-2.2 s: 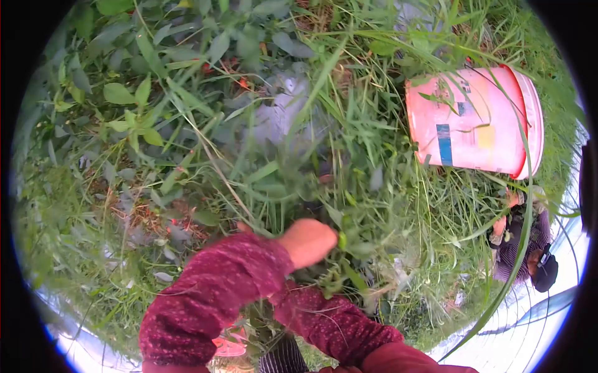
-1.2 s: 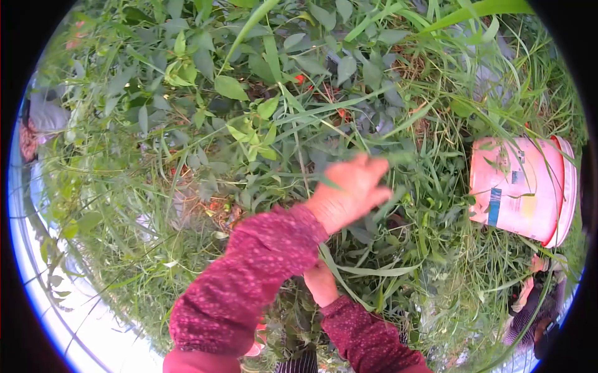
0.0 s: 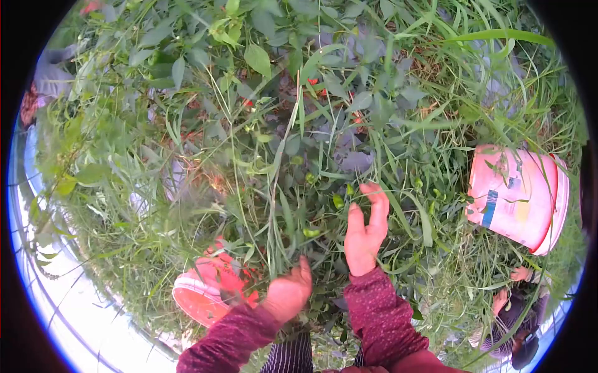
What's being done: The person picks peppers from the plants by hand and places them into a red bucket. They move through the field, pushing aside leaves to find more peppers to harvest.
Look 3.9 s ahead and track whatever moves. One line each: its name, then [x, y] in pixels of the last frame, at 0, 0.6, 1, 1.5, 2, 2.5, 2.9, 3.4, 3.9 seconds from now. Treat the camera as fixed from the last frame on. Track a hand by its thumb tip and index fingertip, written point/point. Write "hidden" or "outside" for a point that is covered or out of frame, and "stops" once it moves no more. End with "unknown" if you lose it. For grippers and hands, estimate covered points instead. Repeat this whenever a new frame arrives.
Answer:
small bunch of green peppers: hidden hidden hidden hidden [318, 173] [318, 173] [318, 173] [322, 182] [325, 191]
left hand: [295, 282]/[301, 256] [309, 285]/[309, 267] [292, 303]/[297, 294] [311, 173]/[307, 170] [307, 203]/[309, 190] [314, 209]/[318, 197] [314, 224]/[316, 210] [314, 173]/[313, 171] [330, 195]/[324, 187]
right hand: [356, 208]/[363, 190] [300, 258]/[299, 239] [291, 262]/[297, 260] [291, 272]/[294, 269] [293, 272]/[296, 273] [287, 270]/[291, 271] [284, 266]/[288, 263] [290, 269]/[290, 264] [286, 272]/[288, 269]

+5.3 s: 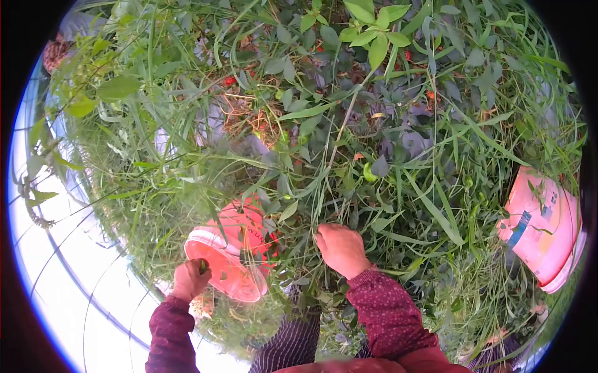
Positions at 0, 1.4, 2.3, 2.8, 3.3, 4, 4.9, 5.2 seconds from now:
leafy pepper branch: hidden hidden hidden hidden hidden hidden [342, 171] [365, 176]
left hand: [211, 276]/[208, 268] [367, 173]/[364, 164] [399, 197]/[387, 179] [396, 217]/[398, 189] [388, 225]/[400, 197] [485, 170]/[493, 114] [373, 163]/[377, 151] [358, 172]/[384, 151]
right hand: [318, 237]/[325, 236] [366, 230]/[358, 227] [430, 87]/[430, 78] [396, 88]/[435, 74] [420, 103]/[434, 111] [415, 182]/[416, 167] [448, 226]/[435, 220] [435, 188]/[428, 179]

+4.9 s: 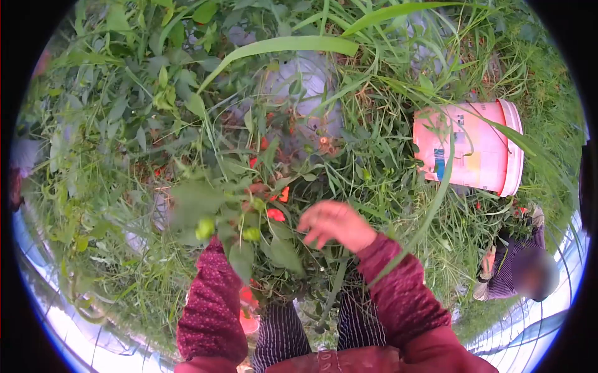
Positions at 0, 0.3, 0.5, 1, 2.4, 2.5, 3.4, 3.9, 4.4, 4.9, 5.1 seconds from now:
handful of green peppers: hidden [305, 150] [305, 150] hidden [310, 287] [309, 294] hidden hidden hidden hidden [212, 199]
leafy pepper branch: [245, 213] [251, 213] [244, 218] [253, 230] [271, 196] [276, 197] hidden hidden hidden hidden hidden
left hand: [260, 198]/[264, 185] [239, 216]/[262, 188] [244, 204]/[251, 191] [255, 218]/[265, 204] [281, 198]/[289, 188] [288, 199]/[298, 189] [326, 219]/[330, 206] [343, 226]/[347, 204] [223, 189]/[211, 172] [214, 217]/[208, 210] [225, 195]/[217, 193]
right hand: [311, 220]/[302, 220] [306, 193]/[300, 189] [309, 196]/[304, 190] [301, 159]/[308, 152] [303, 297]/[294, 283] [305, 303]/[294, 293] [330, 261]/[335, 255] [268, 191]/[269, 168] [320, 170]/[326, 152] [290, 169]/[287, 146] [216, 207]/[210, 187]

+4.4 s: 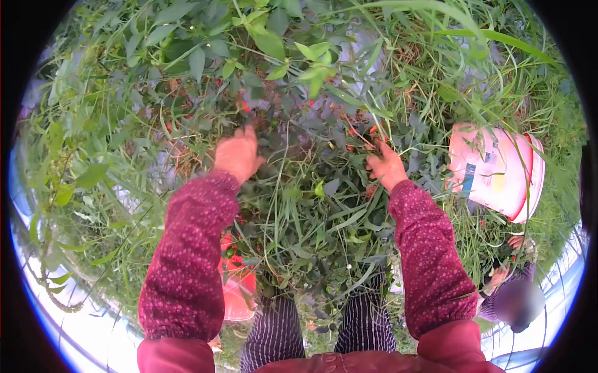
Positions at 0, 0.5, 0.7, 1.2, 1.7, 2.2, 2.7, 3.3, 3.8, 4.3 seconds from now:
handful of green peppers: hidden hidden [259, 161] [292, 176] [322, 190] [272, 202] hidden hidden hidden hidden
left hand: [258, 156]/[247, 133] [235, 187]/[229, 178] [254, 163]/[242, 160] [273, 194]/[280, 182] [274, 225]/[284, 214] [241, 193]/[254, 178] [202, 174]/[210, 157] [195, 186]/[190, 171] [178, 182]/[179, 174] [184, 210]/[191, 205]
right hand: [369, 158]/[374, 140] [350, 148]/[351, 123] [261, 173]/[254, 148] [315, 173]/[324, 154] [305, 175]/[298, 162] [267, 207]/[266, 197] [269, 227]/[268, 211] [277, 231]/[268, 214] [272, 226]/[261, 209] [267, 229]/[263, 216]

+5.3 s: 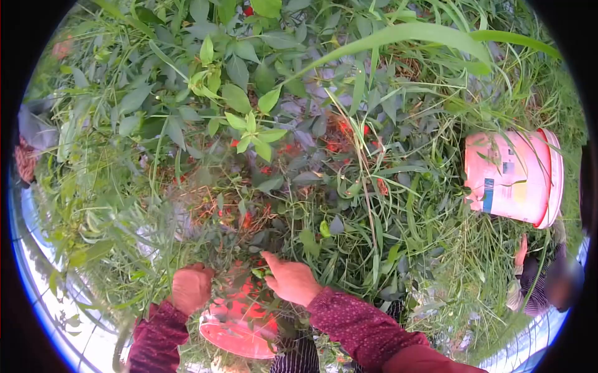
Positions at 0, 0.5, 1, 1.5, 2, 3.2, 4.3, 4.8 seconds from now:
handful of green peppers: hidden hidden hidden hidden hidden [297, 232] [317, 320] hidden
red pepper: [235, 144] [235, 144] [235, 144] hidden hidden [321, 252] hidden hidden
left hand: [210, 283]/[212, 278] [207, 271]/[217, 249] [264, 159]/[260, 151] [212, 137]/[224, 130] [208, 140]/[219, 129] [314, 238]/[321, 229] [339, 323]/[332, 308] outside
right hand: [272, 279]/[271, 253] [269, 278]/[267, 253] [260, 276]/[255, 259] [263, 271]/[262, 253] [264, 269]/[263, 251] [304, 231]/[295, 220] [359, 329]/[334, 294] outside

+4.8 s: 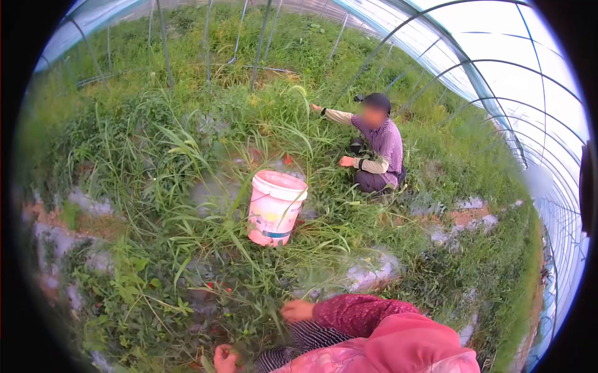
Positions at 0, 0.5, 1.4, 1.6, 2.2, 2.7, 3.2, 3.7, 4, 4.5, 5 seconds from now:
left hand: [233, 352]/[231, 348] outside outside/[223, 368] outside/[223, 368] outside/[221, 369] [227, 372]/[218, 366] [225, 371]/[218, 364] [228, 371]/[221, 365] [231, 372]/[224, 366] outside outside
right hand: [283, 315]/[281, 315] [443, 244]/[451, 231] [328, 294]/[325, 287] [327, 299]/[324, 296] [321, 304]/[316, 298] [320, 305]/[315, 301] [315, 305]/[310, 299] [313, 307]/[307, 301] [313, 306]/[307, 300] [315, 310]/[309, 304] [285, 315]/[281, 310]

